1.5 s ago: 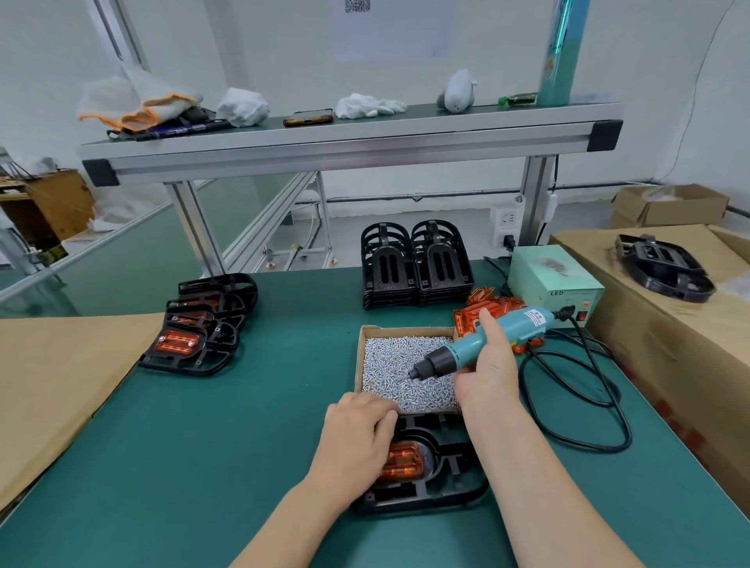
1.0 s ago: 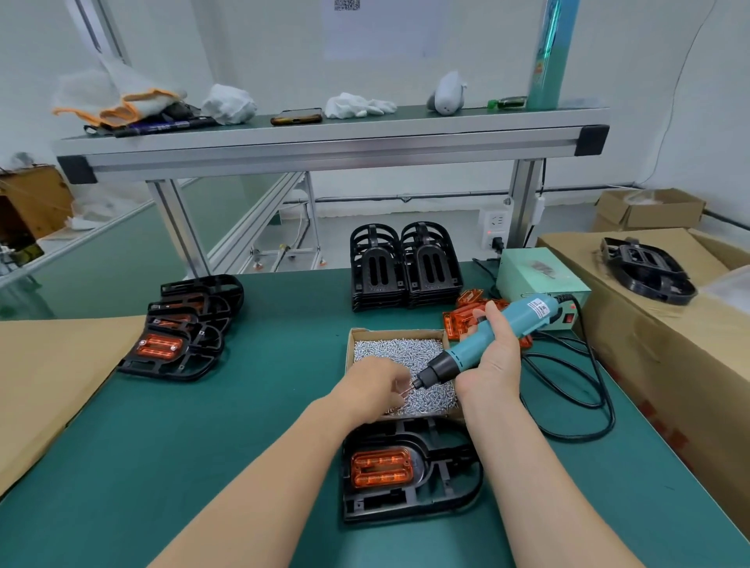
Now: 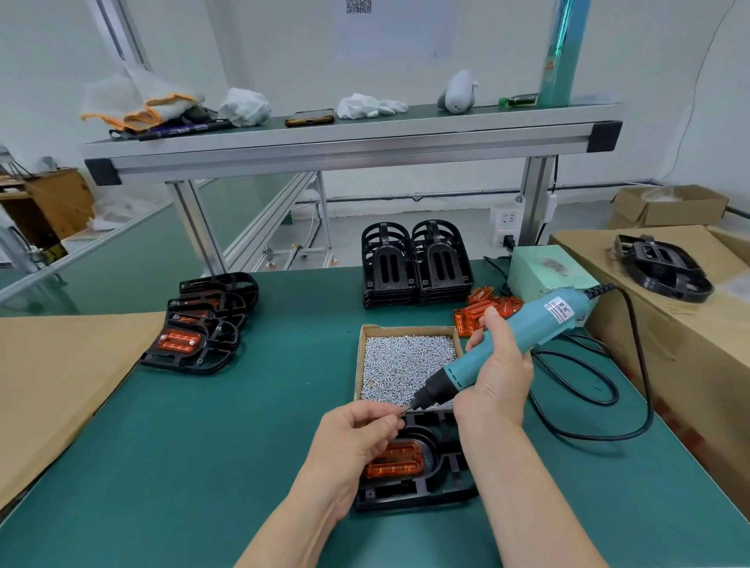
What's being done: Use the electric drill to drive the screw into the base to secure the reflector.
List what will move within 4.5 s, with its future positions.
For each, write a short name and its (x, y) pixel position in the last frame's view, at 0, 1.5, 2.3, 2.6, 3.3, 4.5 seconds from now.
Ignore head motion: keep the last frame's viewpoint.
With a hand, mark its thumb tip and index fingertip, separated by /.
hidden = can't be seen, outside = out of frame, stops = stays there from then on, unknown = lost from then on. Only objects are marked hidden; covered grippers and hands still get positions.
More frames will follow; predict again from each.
teal electric screwdriver: (506, 344) (505, 327) (472, 334) (458, 336) (456, 335) (529, 361)
left hand: (396, 425)/(402, 415) (394, 451)/(401, 425) (399, 458)/(404, 463) (398, 458)/(403, 463) (399, 455)/(400, 470) (401, 379)/(408, 380)
right hand: (481, 309)/(492, 318) (465, 306)/(479, 324) (432, 325)/(444, 337) (415, 330)/(429, 355) (413, 332)/(425, 345) (515, 324)/(515, 337)

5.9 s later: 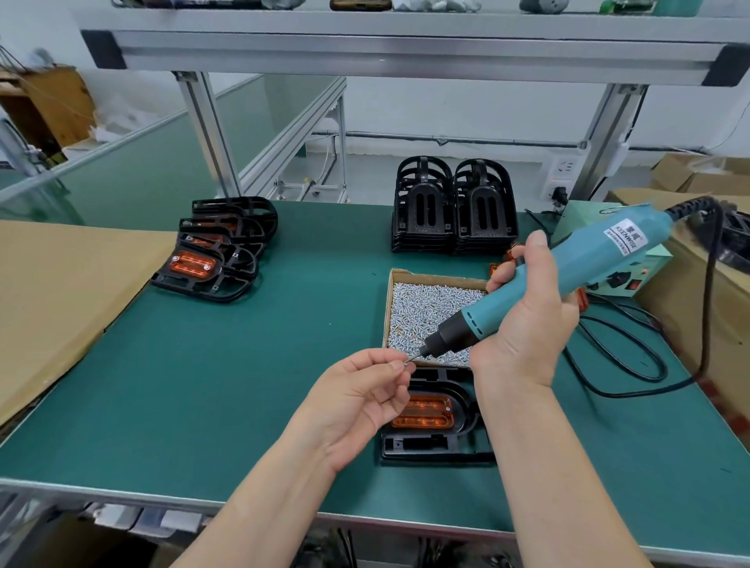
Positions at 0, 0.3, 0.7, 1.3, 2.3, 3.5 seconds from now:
teal electric screwdriver: (545, 279) (546, 279) (548, 280) (541, 284) (491, 294) (433, 289)
left hand: (407, 373)/(409, 361) (405, 372)/(404, 358) (408, 375)/(407, 361) (403, 368)/(407, 365) (385, 395)/(401, 387) (386, 408)/(392, 395)
right hand: (526, 234)/(526, 253) (526, 234)/(524, 252) (526, 235)/(526, 252) (521, 241)/(521, 256) (453, 267)/(459, 288) (391, 279)/(405, 306)

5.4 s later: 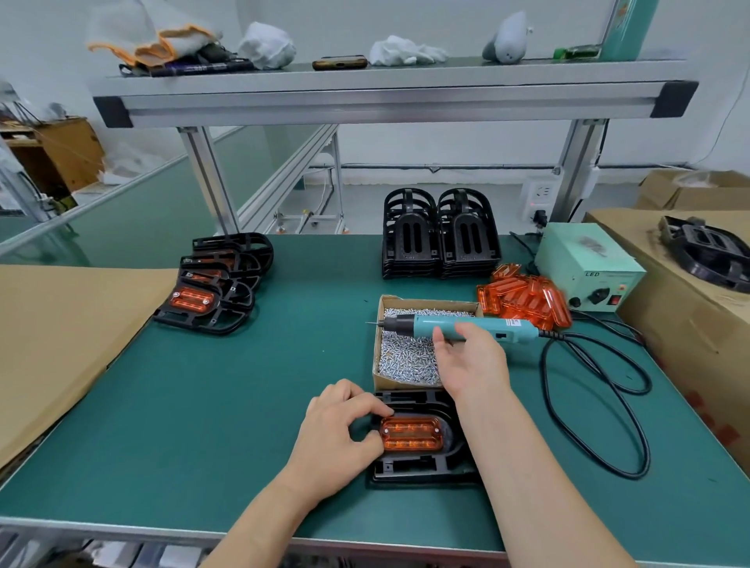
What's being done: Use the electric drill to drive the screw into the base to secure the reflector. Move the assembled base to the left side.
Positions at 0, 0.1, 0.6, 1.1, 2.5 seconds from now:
black plastic base with orange reflector: (430, 439) (431, 439) (439, 438) (438, 438) (405, 361)
left hand: (381, 430)/(393, 414) (380, 429)/(395, 414) (380, 427)/(396, 411) (377, 425)/(395, 412) (372, 383)/(378, 393)
right hand: (445, 330)/(447, 325) (450, 327)/(448, 323) (512, 359)/(504, 343) (485, 388)/(503, 384) (465, 375)/(466, 353)

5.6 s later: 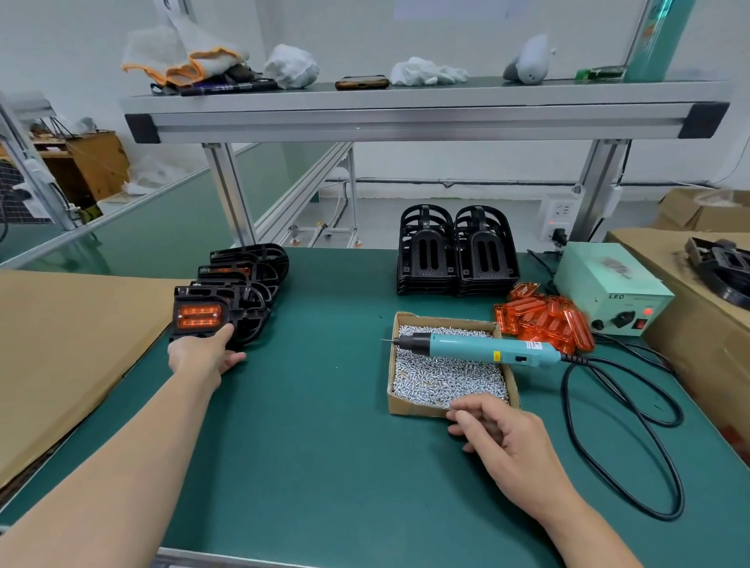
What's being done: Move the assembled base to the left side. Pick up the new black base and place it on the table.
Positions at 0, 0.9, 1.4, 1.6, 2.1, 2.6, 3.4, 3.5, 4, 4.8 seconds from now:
black plastic base: (425, 240) (425, 240) (425, 240) (425, 240) (425, 234) (423, 231) (448, 287) (451, 302) (448, 331) (428, 383)
left hand: (229, 324)/(209, 342) (258, 336)/(246, 351) (322, 360)/(319, 371) (318, 359)/(318, 371) (320, 359)/(320, 371) (318, 359)/(318, 370) (320, 360)/(321, 372) (320, 360)/(320, 372) (342, 364)/(344, 379) (393, 387)/(409, 389)
right hand: (458, 418)/(449, 411) (457, 417)/(449, 409) (456, 314)/(446, 314) (444, 282)/(442, 272) (430, 260)/(434, 272) (435, 260)/(435, 268) (443, 334)/(442, 337) (444, 348)/(443, 348) (435, 368)/(434, 367) (406, 399)/(395, 395)

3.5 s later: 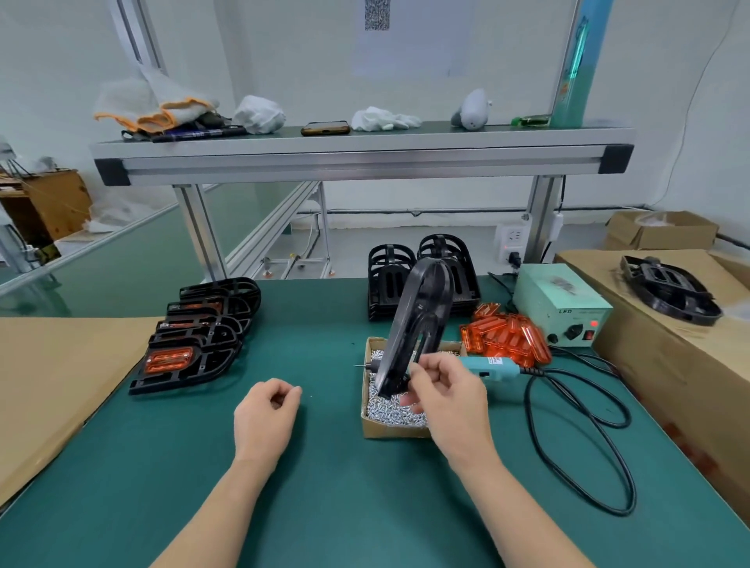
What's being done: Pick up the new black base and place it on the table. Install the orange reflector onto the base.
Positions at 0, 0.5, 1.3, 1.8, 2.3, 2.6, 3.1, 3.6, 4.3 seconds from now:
black plastic base: (415, 324) (414, 352) (398, 402) (393, 452) (401, 493) (402, 495) (403, 486) stops
left hand: (294, 390)/(295, 402) (316, 392)/(319, 407) (366, 411)/(382, 412) (332, 432)/(338, 421) (337, 460)/(342, 438) (344, 450)/(345, 436) (351, 452)/(359, 437) (351, 455)/(355, 441) (354, 457)/(356, 443)
right hand: (413, 369)/(412, 369) (406, 389)/(404, 388) (379, 421)/(368, 418) (442, 418)/(433, 423) (445, 442)/(439, 443) (450, 448)/(438, 444) (452, 431)/(448, 438) (458, 431)/(457, 441) (455, 426)/(456, 438)

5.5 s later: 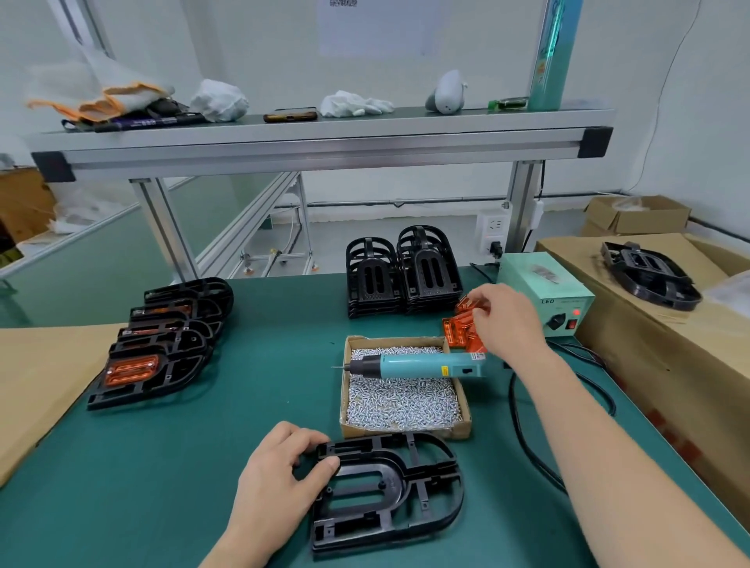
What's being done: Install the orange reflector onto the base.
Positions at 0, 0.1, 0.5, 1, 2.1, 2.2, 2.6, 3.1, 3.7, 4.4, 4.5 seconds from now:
black plastic base: (386, 491) (386, 490) (385, 488) (384, 487) (376, 499) (375, 502) (368, 516) (368, 516) (368, 516) (368, 516) (362, 510)
orange reflector: hidden hidden hidden (462, 315) (386, 424) (387, 425) (375, 422) (357, 437) (361, 441) (298, 450) (299, 448)
left hand: (335, 462)/(331, 454) (336, 461)/(333, 452) (336, 458)/(332, 452) (335, 455)/(334, 442) (331, 453)/(331, 437) (330, 454)/(331, 436) (342, 467)/(339, 433) (348, 465)/(336, 424) (353, 471)/(338, 423) (327, 448)/(300, 424) (321, 447)/(291, 433)
right hand: (481, 307)/(468, 295) (479, 308)/(466, 290) (465, 330)/(457, 314) (467, 296)/(464, 299) (412, 417)/(402, 386) (413, 417)/(404, 385) (403, 420)/(393, 384) (387, 432)/(374, 400) (389, 435)/(377, 404) (382, 425)/(371, 386) (365, 447)/(357, 409)

